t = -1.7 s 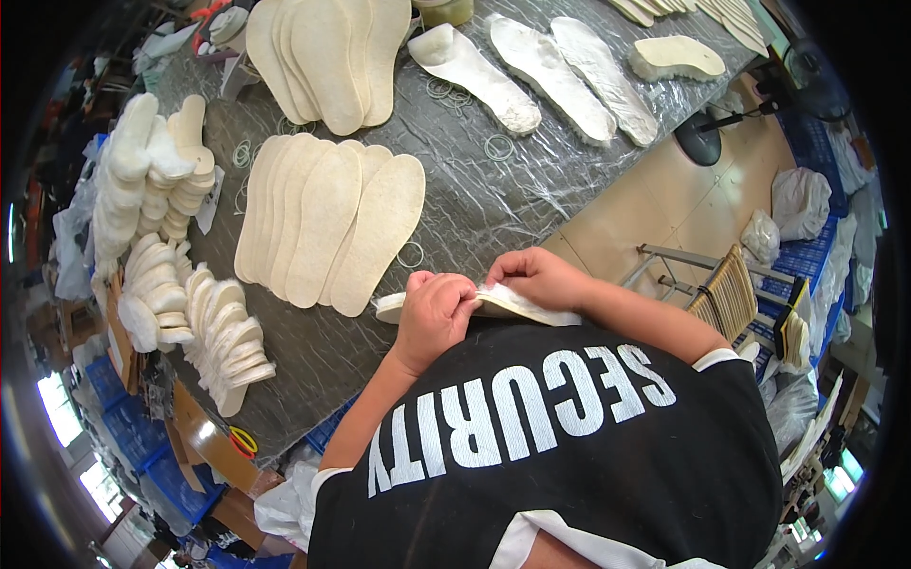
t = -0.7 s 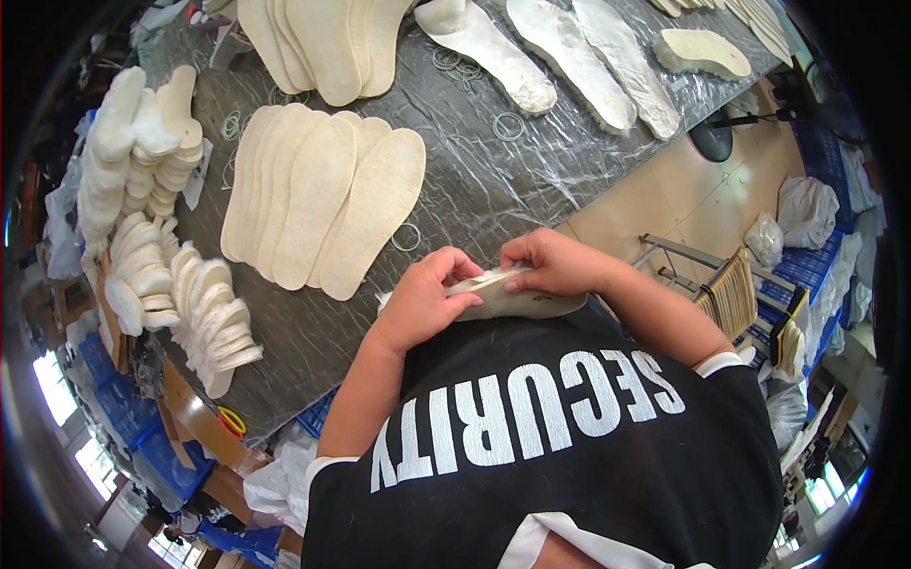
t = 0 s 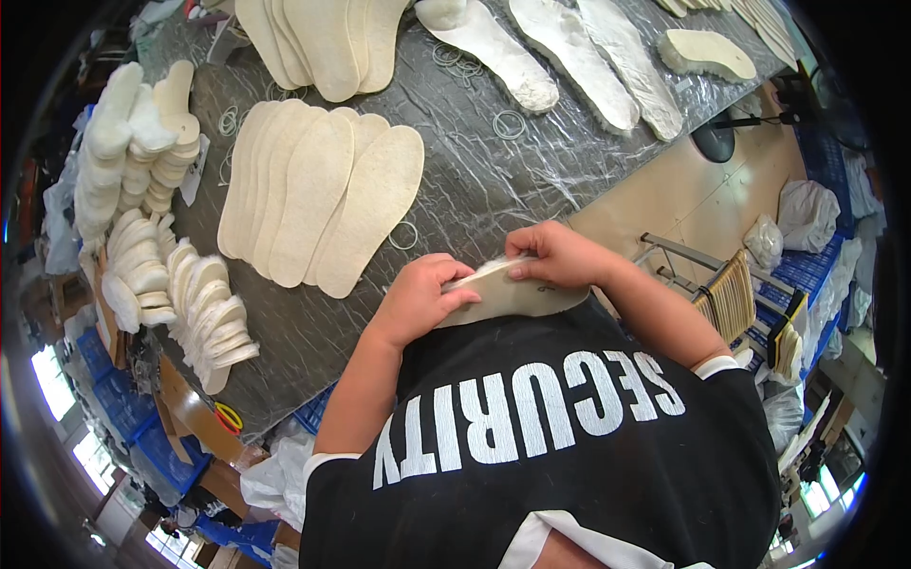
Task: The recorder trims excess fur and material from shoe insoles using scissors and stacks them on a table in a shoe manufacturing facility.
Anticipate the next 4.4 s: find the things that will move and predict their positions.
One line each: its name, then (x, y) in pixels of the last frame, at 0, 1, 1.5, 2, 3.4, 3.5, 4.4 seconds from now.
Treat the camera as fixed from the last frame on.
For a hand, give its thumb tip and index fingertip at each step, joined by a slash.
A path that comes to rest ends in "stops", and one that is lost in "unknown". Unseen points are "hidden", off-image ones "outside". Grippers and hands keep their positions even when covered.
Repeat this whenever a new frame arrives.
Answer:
fur-lined beige insole: (494, 292) (483, 222) (541, 195) (727, 39) (710, 42) stops
white fur insole layer: (632, 65) (632, 65) (632, 65) (632, 65) (495, 199) (480, 208) (483, 221)
left hand: (472, 296)/(469, 278) (483, 267)/(461, 211) (479, 255)/(474, 221) (676, 59)/(695, 42) (455, 259)/(438, 231) (437, 274)/(424, 248) (346, 285)/(319, 267)
right hand: (510, 282)/(518, 270) (487, 272)/(461, 196) (602, 178)/(587, 156) (760, 75)/(752, 56) (507, 258)/(494, 236) (495, 277)/(477, 249) (552, 153)/(547, 142)

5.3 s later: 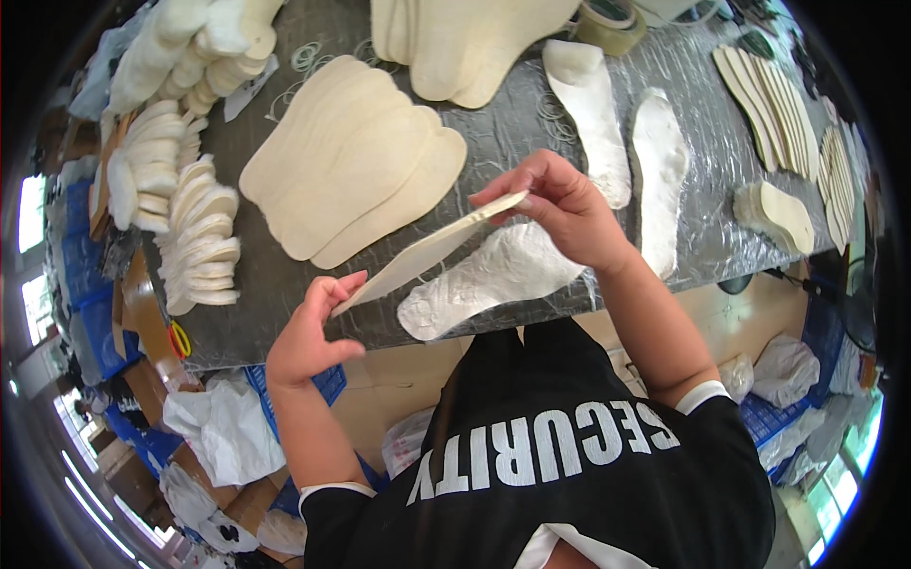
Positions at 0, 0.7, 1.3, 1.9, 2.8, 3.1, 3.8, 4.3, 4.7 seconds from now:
white fur insole layer: (491, 277) (491, 277) (491, 277) (491, 277) (491, 277) (491, 277) (491, 277) (491, 277) (498, 303)
beige felt insole: (427, 253) (534, 271) (527, 264) (526, 263) (538, 259) (491, 266) (475, 264) (453, 282) (462, 306)
left hand: (365, 346)/(344, 301) (471, 359)/(436, 309) (463, 333)/(445, 285) (462, 329)/(450, 281) (481, 341)/(466, 274) (430, 328)/(419, 308) (434, 307)/(424, 297) (384, 314)/(390, 307) (418, 320)/(418, 318)
right hand: (514, 201)/(517, 197) (590, 273)/(582, 244) (575, 274)/(557, 251) (575, 272)/(557, 249) (521, 325)/(495, 247) (536, 330)/(517, 251) (539, 330)/(520, 251) (464, 309)/(453, 295) (470, 314)/(464, 301)

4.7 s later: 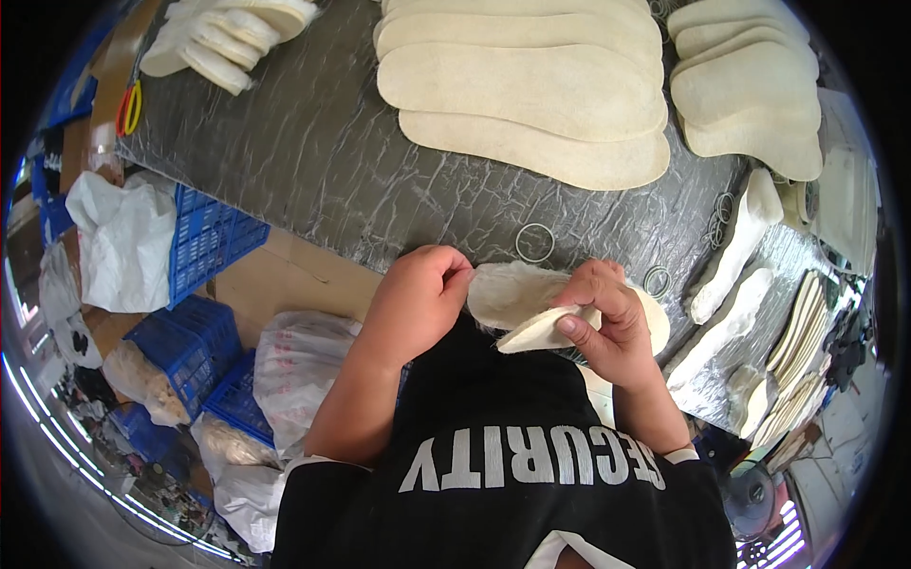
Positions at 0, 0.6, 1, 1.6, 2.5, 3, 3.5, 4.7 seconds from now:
white fur insole layer: (512, 292) (517, 292) (521, 282) (524, 284) (542, 299) (537, 306) (537, 314) (541, 330)
beige felt insole: (569, 324) (575, 326) (573, 322) (574, 319) (559, 325) (553, 331) (564, 346) (547, 347)
left hand: (464, 274)/(462, 269) (477, 278)/(474, 277) (496, 279)/(502, 284) (508, 283)/(515, 288) (485, 330)/(489, 268) (495, 340)/(503, 302) (503, 333)/(515, 322) (516, 348)/(506, 291)
right hand: (552, 326)/(559, 310) (556, 318)/(562, 304) (558, 304)/(567, 296) (558, 298)/(569, 291) (546, 336)/(567, 279) (545, 336)/(554, 289) (540, 313)/(540, 308) (554, 358)/(557, 332)

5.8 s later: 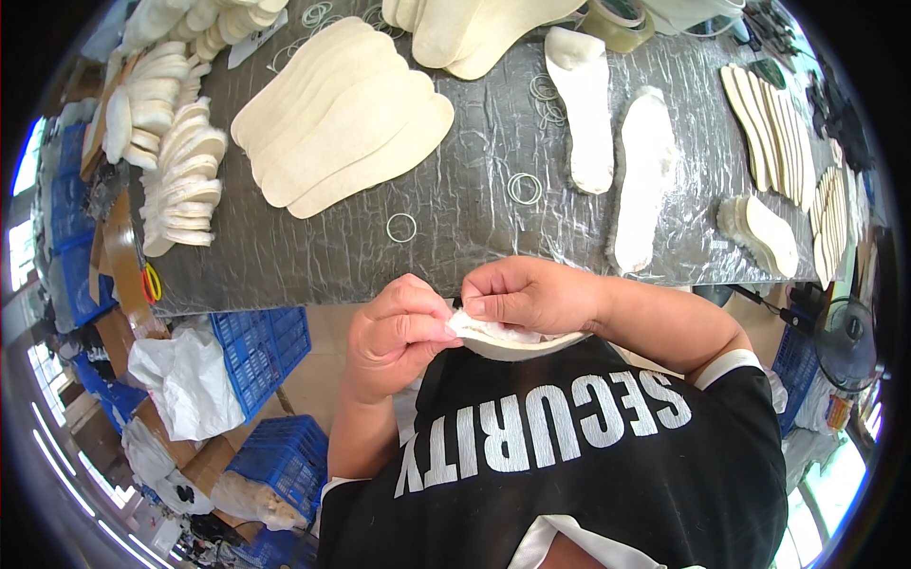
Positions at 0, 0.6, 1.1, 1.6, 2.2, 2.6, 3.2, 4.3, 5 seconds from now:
white fur insole layer: (505, 333) (476, 259) (569, 284) (583, 325) (581, 334) (572, 349) (593, 356) (593, 372) (583, 375)
beige felt insole: (510, 350) (498, 306) (561, 256) (573, 301) (569, 308) (567, 322) (590, 338) (596, 359) (588, 362)
left hand: (464, 343)/(453, 331) (465, 284)/(440, 233) (485, 286)/(447, 257) (505, 326)/(496, 302) (510, 331)/(505, 292) (487, 329)/(485, 307) (524, 331)/(534, 329) (516, 339)/(516, 322) (510, 327)/(515, 309)
right hand: (464, 310)/(474, 332) (495, 307)/(509, 289) (535, 216)/(511, 241) (532, 260)/(508, 283) (522, 269)/(502, 292) (514, 275)/(490, 297) (527, 300)/(491, 292) (553, 388)/(498, 321) (536, 390)/(495, 316)

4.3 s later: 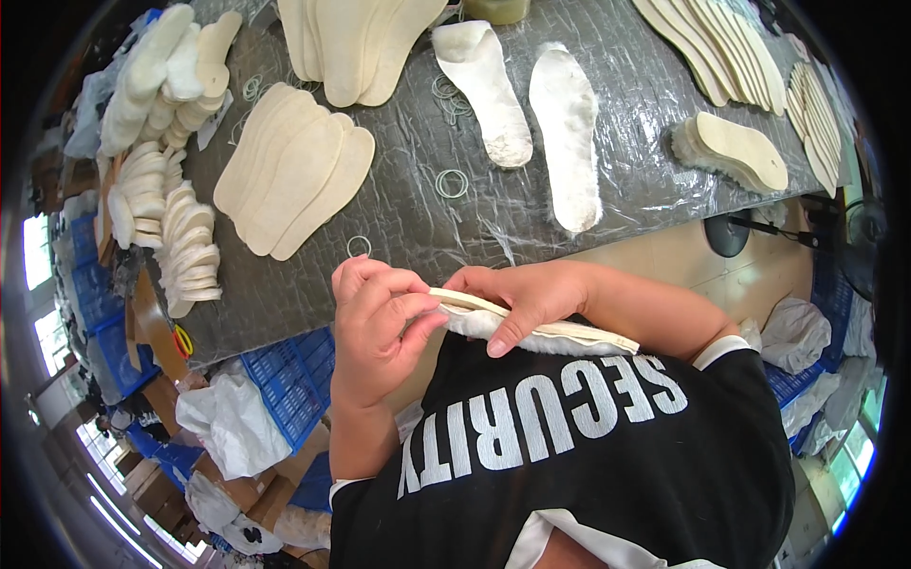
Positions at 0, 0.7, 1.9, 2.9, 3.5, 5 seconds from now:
white fur insole layer: (538, 340) (533, 345) (508, 349) (530, 351) (540, 337) (521, 234)
beige felt insole: (538, 326) (536, 330) (510, 331) (527, 336) (537, 324) (495, 203)
left hand: (446, 321)/(432, 305) (444, 312)/(438, 294) (468, 353)/(466, 331) (500, 356)/(493, 344) (511, 350)/(510, 330) (455, 273)/(467, 249)
right hand: (488, 361)/(445, 310) (482, 367)/(444, 306) (571, 343)/(504, 336) (581, 341)/(529, 326) (580, 348)/(535, 306) (549, 134)/(504, 132)

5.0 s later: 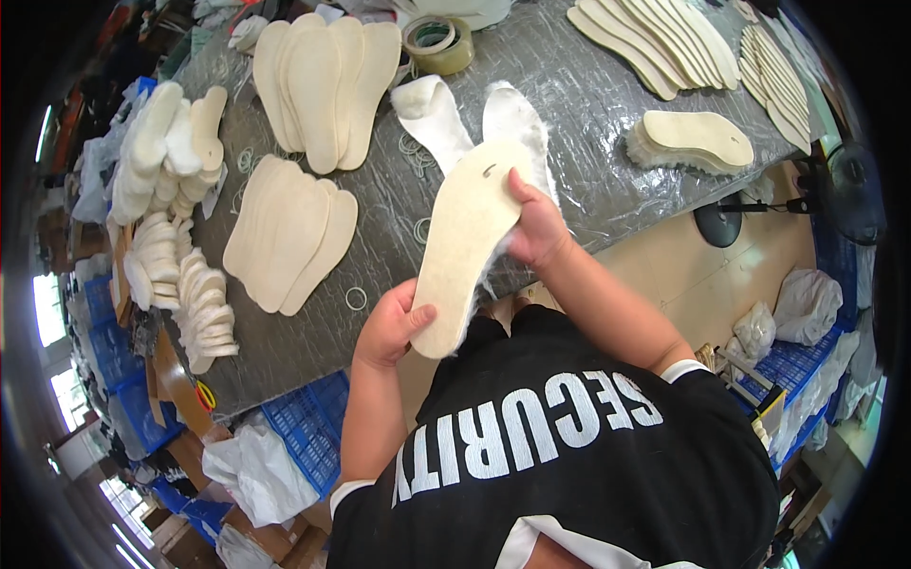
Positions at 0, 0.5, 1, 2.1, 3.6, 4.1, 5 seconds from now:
white fur insole layer: (491, 266) (477, 270) (443, 226) (475, 220) (601, 298) (602, 290) (582, 308)
beige felt insole: (464, 242) (464, 219) (473, 220) (487, 226) (590, 283) stops
left hand: (435, 309)/(446, 287) (413, 289)/(430, 287) (420, 292)/(410, 287) (439, 289)/(435, 266) (573, 301)/(579, 292) (564, 310)/(574, 297) (563, 301)/(565, 296)
right hand: (502, 170)/(464, 176) (485, 183)/(477, 169) (529, 171)/(484, 161) (504, 199)/(462, 203) (576, 284)/(566, 284) (574, 289)/(579, 283) (613, 319)/(577, 296)

